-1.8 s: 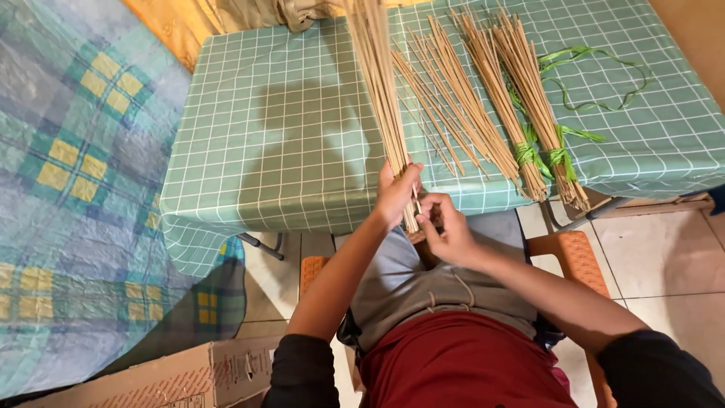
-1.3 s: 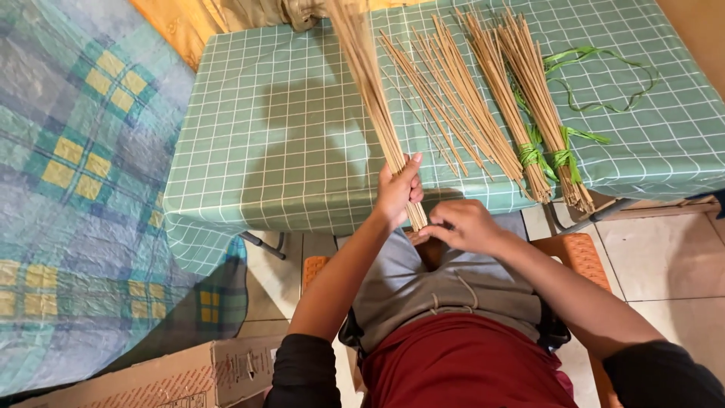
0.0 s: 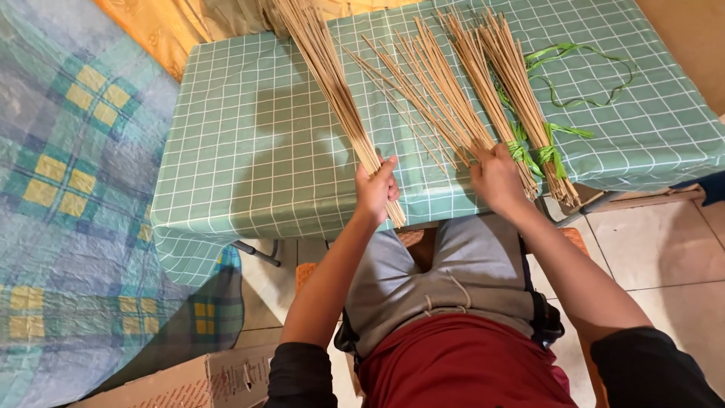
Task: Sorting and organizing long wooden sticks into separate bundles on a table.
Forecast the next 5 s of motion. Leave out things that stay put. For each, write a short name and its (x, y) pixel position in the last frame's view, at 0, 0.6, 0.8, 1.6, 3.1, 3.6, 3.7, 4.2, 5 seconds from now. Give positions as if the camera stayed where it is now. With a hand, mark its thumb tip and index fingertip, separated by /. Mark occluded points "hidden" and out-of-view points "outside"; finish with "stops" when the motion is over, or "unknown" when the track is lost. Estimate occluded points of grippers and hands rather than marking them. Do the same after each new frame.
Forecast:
untied bundle of wooden sticks: (343, 104) (374, 115) (377, 114) (371, 111) (376, 106) (380, 116) (377, 116) (358, 118) (342, 113)
left hand: (393, 157)/(383, 163) (417, 164)/(403, 170) (410, 163)/(401, 170) (408, 159)/(397, 167) (407, 158)/(404, 169) (417, 171)/(409, 174) (416, 169)/(410, 173) (395, 152)/(392, 166) (396, 155)/(391, 167)
right hand: (476, 169)/(473, 153) (419, 207)/(411, 201) (412, 219)/(408, 213) (441, 174)/(444, 160) (454, 180)/(448, 185) (410, 212)/(412, 216) (410, 212)/(412, 213) (410, 237)/(414, 219) (411, 236)/(417, 211)

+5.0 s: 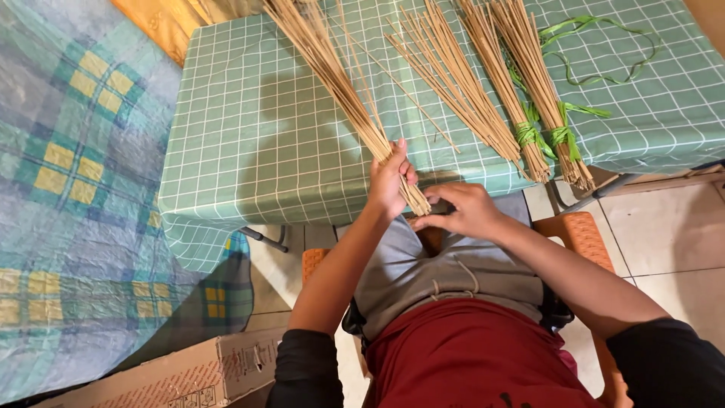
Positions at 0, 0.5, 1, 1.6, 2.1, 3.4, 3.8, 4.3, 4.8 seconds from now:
untied bundle of wooden sticks: (346, 96) (341, 97) (339, 91) (399, 98) (386, 98) (364, 99) (369, 99) (351, 98) (342, 94)
left hand: (403, 139)/(397, 152) (406, 144)/(401, 150) (405, 143)/(394, 155) (445, 167)/(432, 179) (424, 155)/(418, 174) (404, 140)/(402, 159) (408, 142)/(405, 162) (391, 134)/(397, 165) (402, 143)/(397, 159)
right hand: (418, 223)/(425, 197) (413, 232)/(419, 194) (413, 230)/(421, 193) (408, 224)/(414, 229) (408, 224)/(416, 229) (462, 154)/(457, 146) (457, 153)/(460, 149) (477, 148)/(480, 127) (419, 214)/(415, 200)

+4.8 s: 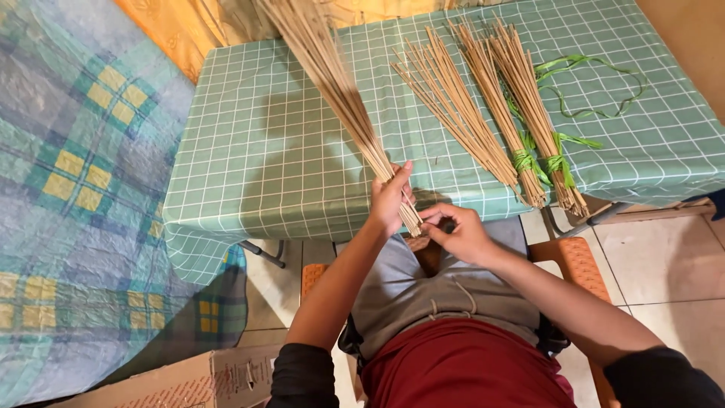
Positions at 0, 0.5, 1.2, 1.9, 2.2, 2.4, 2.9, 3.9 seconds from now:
untied bundle of wooden sticks: (352, 113) (357, 117) (360, 120) (391, 117) (388, 121) (392, 118) (384, 122) (382, 121)
left hand: (408, 161)/(402, 177) (407, 158)/(402, 174) (407, 160)/(401, 173) (439, 179)/(430, 184) (434, 174)/(429, 178) (428, 178)/(422, 185) (419, 165)/(406, 180) (418, 164)/(404, 179)
right hand: (422, 231)/(418, 217) (417, 240)/(420, 214) (418, 254)/(418, 215) (420, 239)/(418, 233) (422, 239)/(422, 234) (416, 240)/(414, 239) (495, 170)/(488, 164) (503, 165)/(503, 155)

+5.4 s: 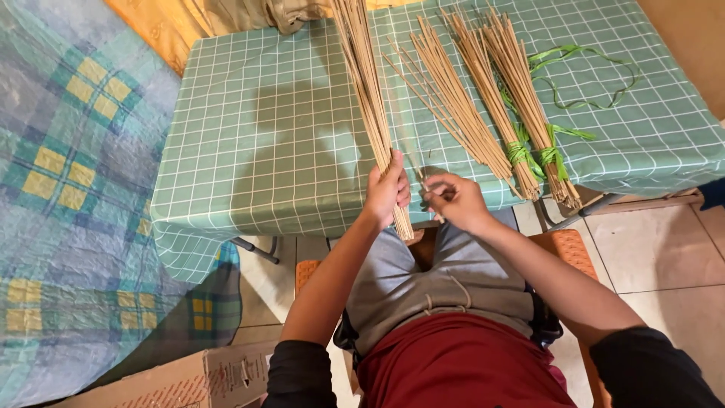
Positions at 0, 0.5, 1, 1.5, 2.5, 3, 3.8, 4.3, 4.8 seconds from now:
untied bundle of wooden sticks: (374, 113) (372, 110) (355, 120) (358, 120) (361, 111) (354, 102) (374, 112) (386, 116) (416, 124)
left hand: (398, 150)/(403, 175) (407, 155)/(401, 168) (390, 149)/(393, 171) (397, 148)/(396, 172) (399, 150)/(396, 161) (399, 153)/(391, 159) (410, 152)/(404, 169) (418, 159)/(411, 174) (439, 171)/(434, 187)
right hand: (428, 197)/(425, 182) (411, 218)/(408, 208) (414, 254)/(422, 238) (410, 241)/(425, 226) (481, 167)/(489, 155) (495, 161)/(493, 143) (446, 194)/(441, 167) (411, 226)/(419, 217) (407, 242)/(406, 235)

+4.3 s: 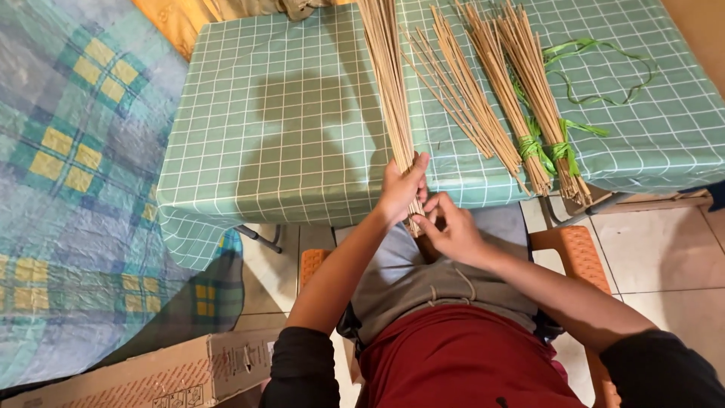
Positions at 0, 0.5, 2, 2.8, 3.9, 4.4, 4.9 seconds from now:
untied bundle of wooden sticks: (394, 108) (425, 116) (381, 97) (400, 99) (403, 103) (399, 103) (396, 103)
left hand: (426, 152)/(418, 167) (447, 164)/(441, 181) (407, 144)/(405, 142) (391, 137)/(420, 149) (427, 162)/(419, 154) (426, 157)/(420, 152) (422, 148)/(416, 152)
right hand: (416, 219)/(425, 211) (411, 235)/(411, 229) (453, 181)/(452, 183) (517, 146)/(519, 147) (421, 205)/(424, 180) (420, 205)/(426, 189) (417, 219)/(425, 184)

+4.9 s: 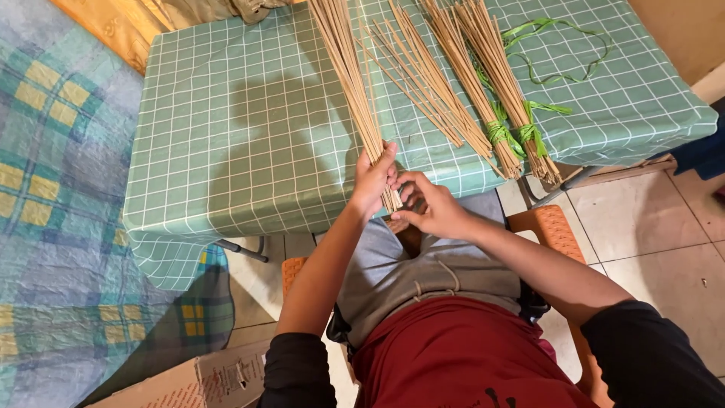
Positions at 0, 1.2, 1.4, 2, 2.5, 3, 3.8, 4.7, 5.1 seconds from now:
untied bundle of wooden sticks: (360, 100) (362, 102) (363, 100) (362, 98) (364, 98) (369, 103) (372, 104) (392, 105) (380, 106)
long wooden stick: hidden hidden hidden hidden hidden (416, 103) (412, 128) (415, 110) hidden
long wooden stick: hidden hidden hidden hidden hidden (395, 101) (333, 125) (366, 119) (356, 128)
left hand: (392, 143)/(387, 148) (397, 144)/(387, 150) (399, 146)/(389, 151) (399, 146)/(389, 151) (400, 146)/(391, 153) (394, 138)/(391, 153) (400, 153)/(395, 158) (403, 145)/(403, 161) (400, 154)/(392, 159)
right hand: (395, 215)/(399, 179) (460, 153)/(452, 133) (468, 147)/(459, 129) (479, 149)/(474, 118) (477, 146)/(475, 106) (421, 172)/(420, 140) (416, 175)/(402, 169) (423, 172)/(424, 158) (411, 188)/(409, 176)

